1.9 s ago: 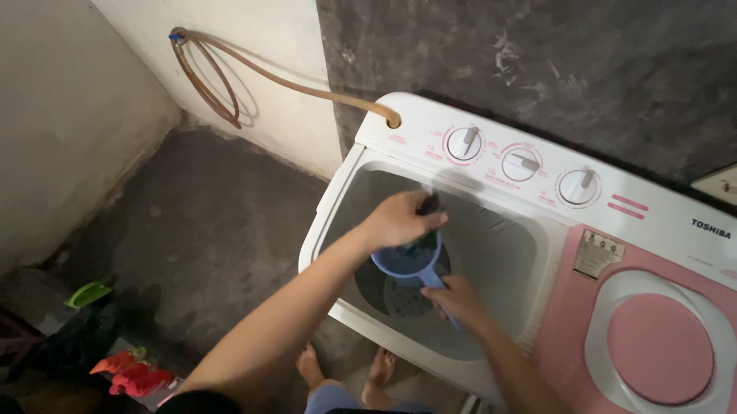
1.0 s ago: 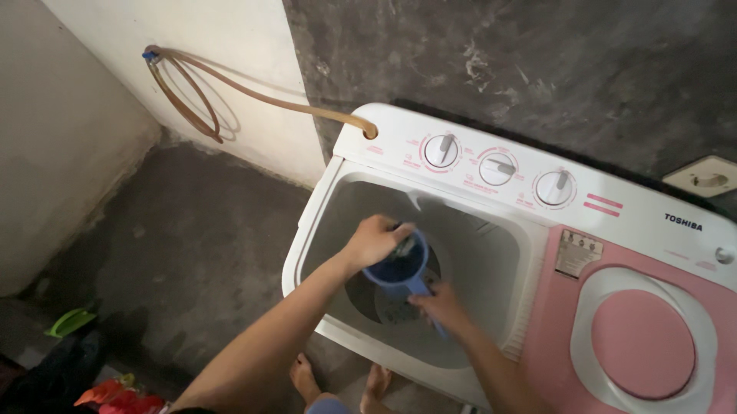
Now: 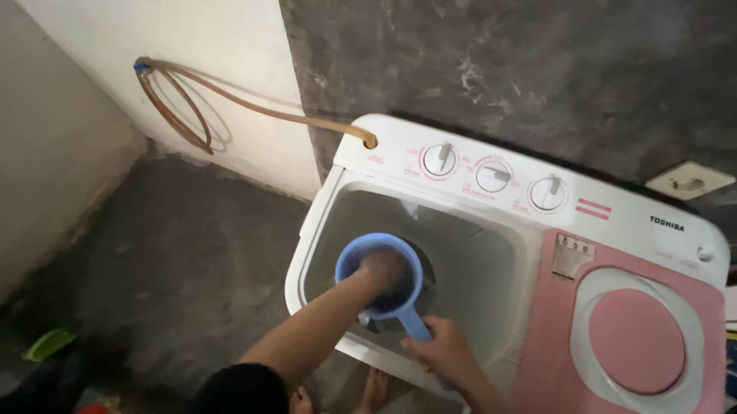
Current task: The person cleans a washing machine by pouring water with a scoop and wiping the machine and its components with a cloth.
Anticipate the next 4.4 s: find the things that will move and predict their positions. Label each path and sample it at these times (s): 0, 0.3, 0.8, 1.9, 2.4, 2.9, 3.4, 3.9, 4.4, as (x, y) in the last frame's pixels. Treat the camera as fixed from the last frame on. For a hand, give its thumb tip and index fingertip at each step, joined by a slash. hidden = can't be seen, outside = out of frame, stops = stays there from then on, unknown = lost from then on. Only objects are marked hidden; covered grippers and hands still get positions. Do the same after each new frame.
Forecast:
blue plastic water scoop: (382, 279) (400, 273) (299, 222) (305, 287) (257, 233) (415, 254) (381, 264) (363, 250) (364, 248)
dark green cloth: (397, 284) (391, 248) (226, 128) (258, 287) (234, 275) (205, 224) (371, 269) (341, 270) (346, 256)
left hand: (393, 278)/(390, 276) (402, 227)/(395, 230) (240, 107)/(235, 84) (252, 287)/(253, 280) (231, 272)/(232, 263) (216, 224)/(216, 221) (378, 265)/(374, 257) (357, 285)/(356, 281) (356, 277)/(350, 274)
right hand: (406, 344)/(412, 340) (405, 335)/(415, 340) (296, 298)/(305, 298) (295, 320)/(307, 309) (259, 269)/(266, 260) (384, 338)/(399, 327) (384, 287)/(388, 282) (361, 279)/(365, 284) (362, 270)/(366, 272)

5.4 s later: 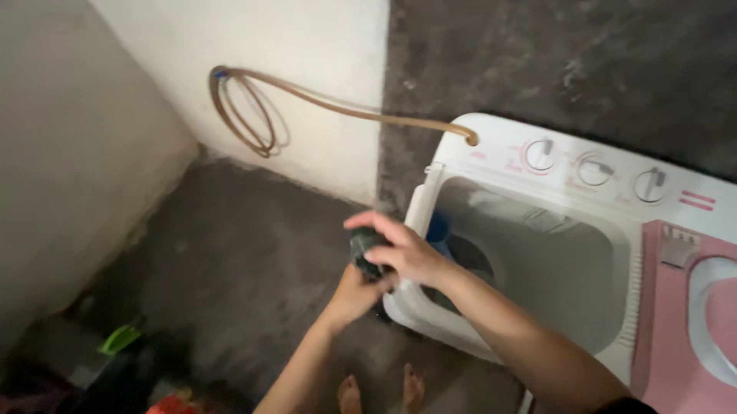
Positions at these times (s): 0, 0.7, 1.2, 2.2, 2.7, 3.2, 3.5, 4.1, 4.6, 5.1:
dark green cloth: (368, 252) (317, 271) (333, 273) (328, 286) (326, 293) (316, 300) (323, 304) (397, 248) (418, 246) (428, 212)
left hand: (392, 275)/(387, 255) (335, 267)/(339, 272) (336, 275)/(331, 269) (345, 311)/(321, 306) (330, 298)/(326, 297) (313, 302)/(314, 301) (312, 307)/(313, 303) (354, 276)/(357, 266) (342, 274)/(343, 264) (340, 266)/(339, 256)
right hand: (377, 255)/(357, 226) (357, 277)/(335, 265) (333, 269)/(334, 257) (320, 285)/(313, 278) (332, 290)/(335, 287) (331, 302)/(332, 300) (335, 314)/(331, 305) (401, 254)/(397, 239) (431, 248)/(419, 244) (416, 282)/(408, 281)

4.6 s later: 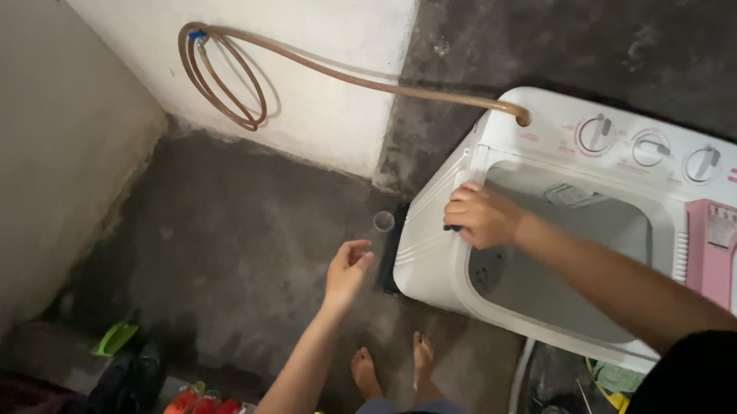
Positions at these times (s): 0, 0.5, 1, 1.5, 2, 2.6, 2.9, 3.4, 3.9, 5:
dark green cloth: (454, 225) (465, 189) (476, 151) (472, 152) (468, 154) (466, 159) (463, 154) (504, 175) hidden (492, 159)
left hand: (368, 256)/(366, 244) (366, 248)/(362, 237) (387, 248)/(381, 235) (364, 256)/(358, 244) (356, 252)/(351, 241) (358, 250)/(352, 241) (365, 248)/(359, 238) (385, 241)/(380, 232) (400, 228)/(395, 222) (352, 242)/(347, 236)
right hand: (468, 227)/(455, 224) (453, 264)/(446, 263) (479, 166)/(476, 156) (471, 187)/(465, 181) (472, 175)/(473, 168) (477, 170)/(466, 164) (473, 155)/(460, 151) (509, 185)/(504, 176) (464, 179)/(457, 179) (468, 198)/(461, 197)

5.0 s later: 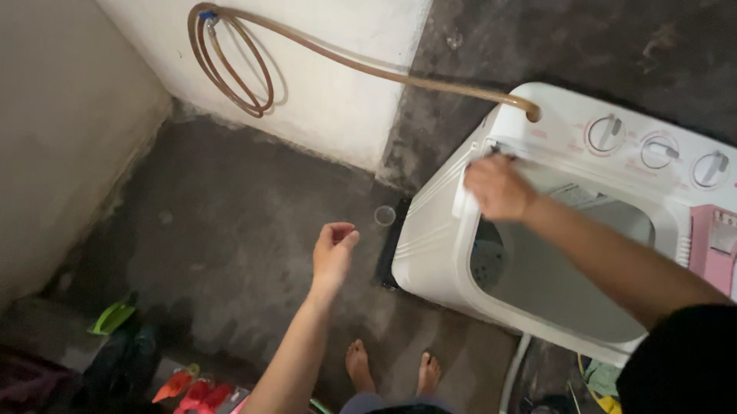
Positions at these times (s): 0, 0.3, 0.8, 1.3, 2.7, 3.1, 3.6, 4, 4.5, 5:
blue plastic water scoop: hidden hidden (462, 202) (462, 202) (462, 202) (462, 202) (462, 202) (462, 202) (462, 202) (498, 201)
dark green cloth: (499, 154) (512, 303) (485, 311) (479, 244) (449, 224) (452, 228) (462, 230) stops
left hand: (356, 233)/(351, 227) (376, 234)/(372, 227) (464, 292)/(460, 288) (485, 212)/(470, 206) (449, 222)/(436, 203) (452, 223)/(430, 194) (502, 259)/(494, 246) (468, 237)/(451, 217) (468, 239)/(452, 228) (475, 251)/(464, 242)
right hand: (475, 192)/(468, 190) (477, 344)/(476, 334) (498, 291)/(494, 275) (536, 266)/(548, 253) (485, 247)/(479, 235) (580, 294)/(573, 285) (531, 260)/(521, 250) (471, 264)/(469, 256) (431, 253)/(435, 250) (496, 221)/(500, 230)

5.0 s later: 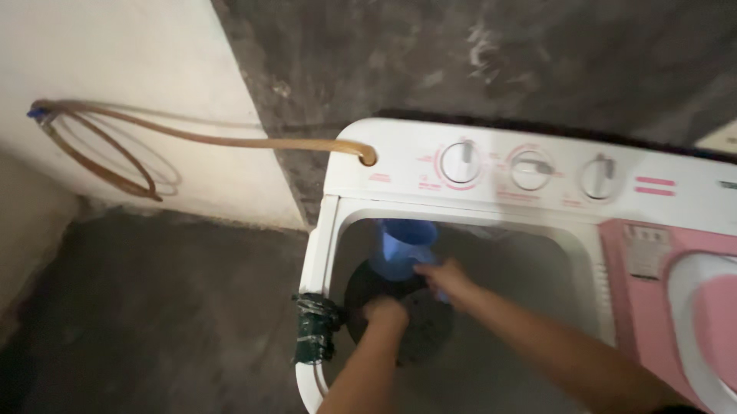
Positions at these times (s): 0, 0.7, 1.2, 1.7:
blue plastic water scoop: (407, 250) (418, 351) (200, 322) (194, 238)
left hand: (399, 311)/(388, 300) (398, 406)/(418, 398) (173, 390)/(196, 372) (204, 285)/(211, 278)
right hand: (416, 269)/(424, 278) outside outside/(209, 406) (231, 301)/(240, 282)

